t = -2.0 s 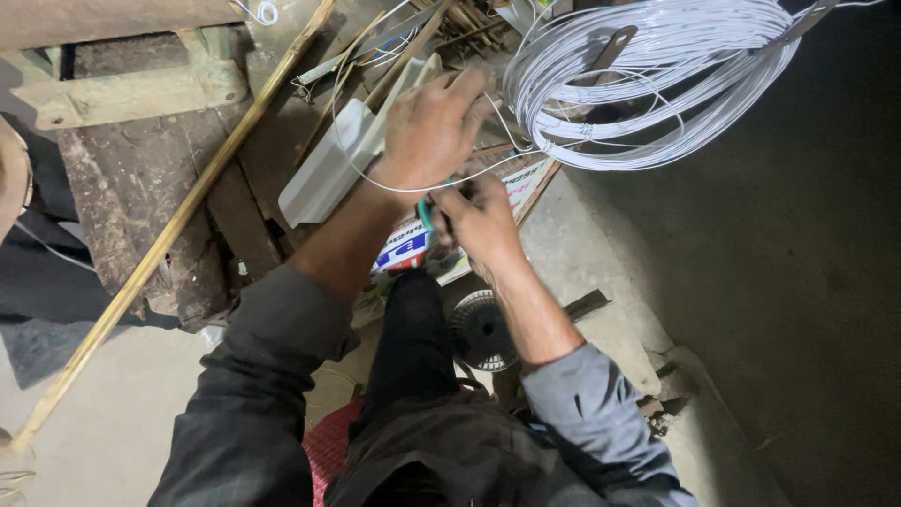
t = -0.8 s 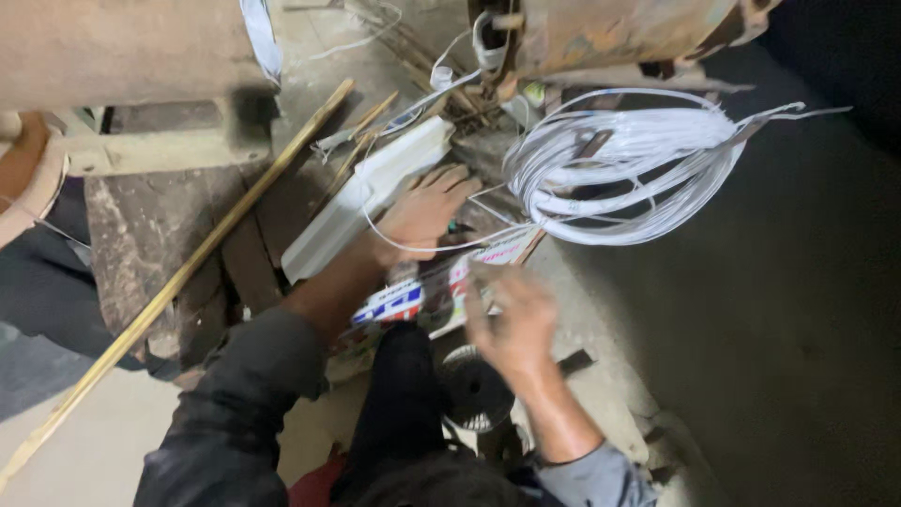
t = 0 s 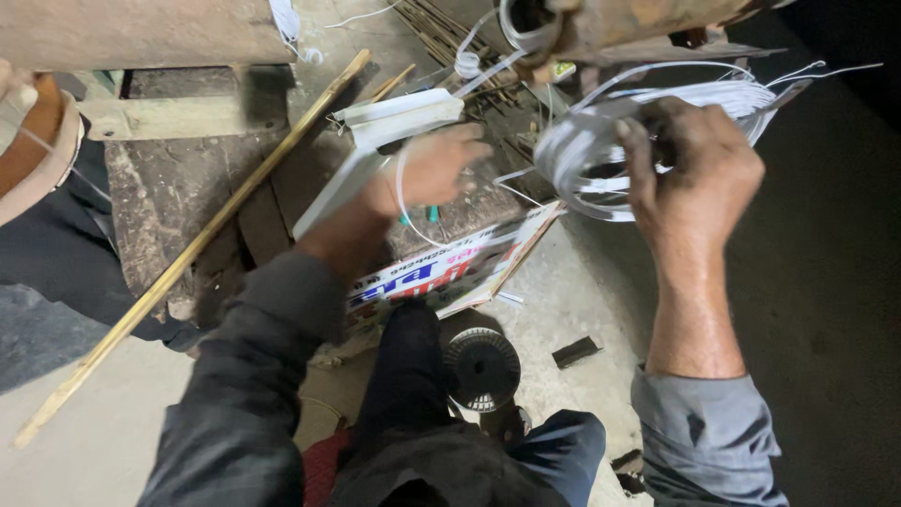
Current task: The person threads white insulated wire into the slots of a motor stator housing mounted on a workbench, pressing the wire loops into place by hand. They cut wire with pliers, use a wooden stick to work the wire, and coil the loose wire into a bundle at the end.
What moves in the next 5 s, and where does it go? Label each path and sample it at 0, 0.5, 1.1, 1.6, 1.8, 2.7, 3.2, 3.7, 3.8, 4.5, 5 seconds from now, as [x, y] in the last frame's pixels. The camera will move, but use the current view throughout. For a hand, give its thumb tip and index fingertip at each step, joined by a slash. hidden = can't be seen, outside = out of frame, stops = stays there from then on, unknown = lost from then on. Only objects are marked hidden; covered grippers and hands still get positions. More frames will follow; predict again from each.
rusty motor stator housing: [626, 25] [663, 25] [666, 24] [672, 20] [674, 19] [745, 15] [745, 15] [745, 15] [745, 15] [745, 15] outside
folded white insulation strip: [401, 117] [401, 117] [401, 117] [401, 117] [401, 117] [418, 107] [533, 146] [662, 236] [675, 250] [862, 122] [832, 88]
left hand: [469, 192]/[484, 154] [489, 188]/[496, 156] [590, 96]/[536, 11] [600, 86]/[552, 12] [611, 85]/[562, 16] [420, 127]/[408, 96] [496, 159]/[498, 123] [613, 254]/[629, 211] [616, 243]/[627, 204] [687, 129]/[707, 57] [679, 145]/[700, 91]
right hand: [634, 125]/[651, 121] [767, 114]/[772, 116] [683, 150]/[704, 142] [627, 150]/[630, 112] [629, 149]/[634, 113] [764, 204]/[779, 192] [594, 287]/[652, 223] [617, 278]/[634, 253] [628, 288]/[644, 271] [843, 208]/[832, 165] [820, 179]/[822, 127]

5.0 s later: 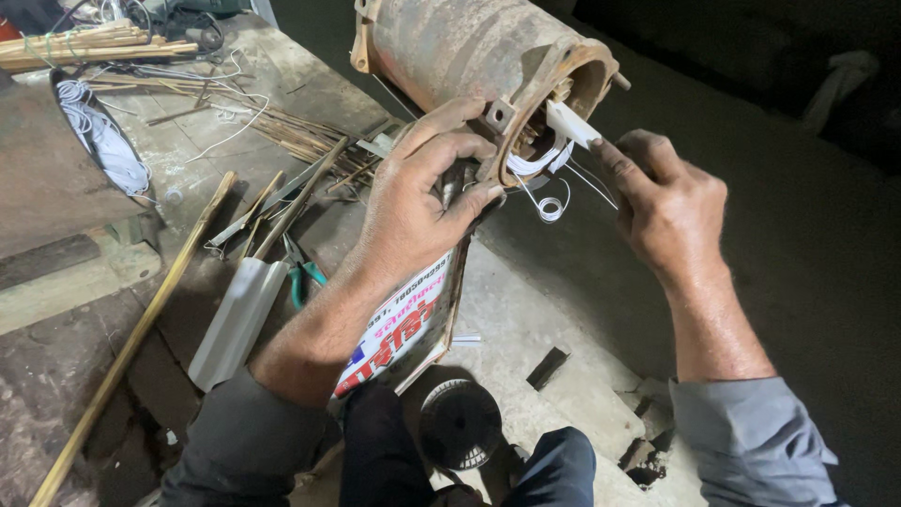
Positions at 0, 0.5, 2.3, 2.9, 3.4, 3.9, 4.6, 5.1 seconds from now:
rusty motor stator housing: [490, 77] [492, 87] [492, 87] [492, 87] [492, 87] [492, 87] [511, 51] [504, 75]
folded white insulation strip: [572, 125] [554, 125] hidden hidden hidden [546, 107] stops
folded white insulation strip: [237, 323] [237, 323] [237, 323] [244, 302] [332, 314] [462, 327] [582, 231] [531, 227]
left hand: [494, 193]/[485, 152] [468, 203]/[459, 165] unknown
right hand: [619, 180]/[596, 144] [593, 154]/[590, 124] [647, 358]/[651, 356] [607, 378]/[610, 378] [499, 378]/[520, 330] [491, 342]/[495, 277] [584, 218]/[584, 181] [525, 204]/[519, 171]

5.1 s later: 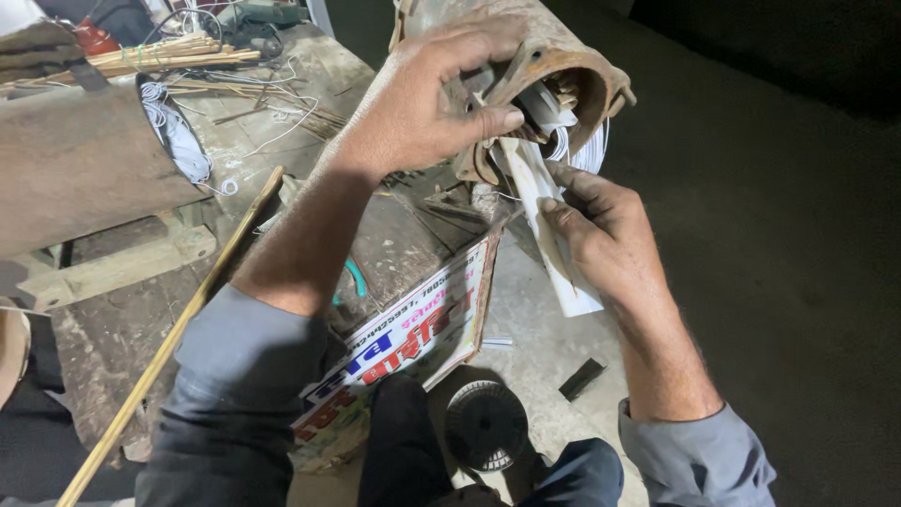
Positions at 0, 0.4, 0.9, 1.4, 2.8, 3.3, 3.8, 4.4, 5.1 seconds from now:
rusty motor stator housing: [528, 77] [530, 82] [532, 79] [531, 76] [518, 69] [504, 108] [502, 107] [444, 94] [440, 94]
folded white insulation strip: [546, 225] [554, 214] [532, 172] [506, 131] hidden [469, 126] [472, 135] [417, 109] [413, 103]
single white wire coil: hidden hidden hidden hidden hidden hidden [602, 166] [609, 154] [657, 96]
left hand: [512, 126]/[513, 44] [517, 124]/[521, 45] [508, 125]/[525, 51] [502, 125]/[524, 55] [476, 199]/[428, 134] [402, 203]/[371, 171] [494, 98]/[425, 29] [407, 78]/[380, 34] [365, 90]/[307, 26]
right hand: [544, 203]/[541, 172] [547, 186]/[539, 160] [563, 195]/[559, 150] [518, 131]/[518, 109] [545, 21]/outside [690, 89]/[674, 92] [608, 189]/[591, 200] [617, 196]/[604, 188] [698, 103]/[703, 63]

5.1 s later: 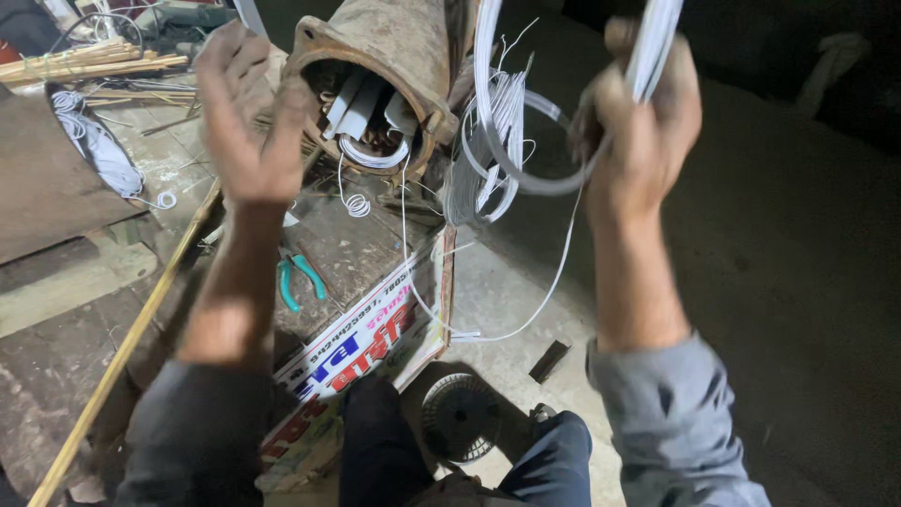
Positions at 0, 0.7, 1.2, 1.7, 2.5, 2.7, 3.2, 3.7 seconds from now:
single white wire coil: [577, 85] [287, 319] [253, 377] [407, 364] [527, 321] [557, 310] [625, 286] [499, 229]
left hand: [300, 94]/[233, 32] [360, 503]/[372, 301] [293, 377]/[333, 303] [426, 490]/[472, 481] [486, 381]/[483, 349] [526, 362]/[530, 330] [551, 342]/[544, 328] [523, 160]/[510, 141]
right hand: [611, 89]/[613, 53] [398, 383]/[395, 350] [380, 449]/[380, 418] [384, 325]/[367, 245] unknown

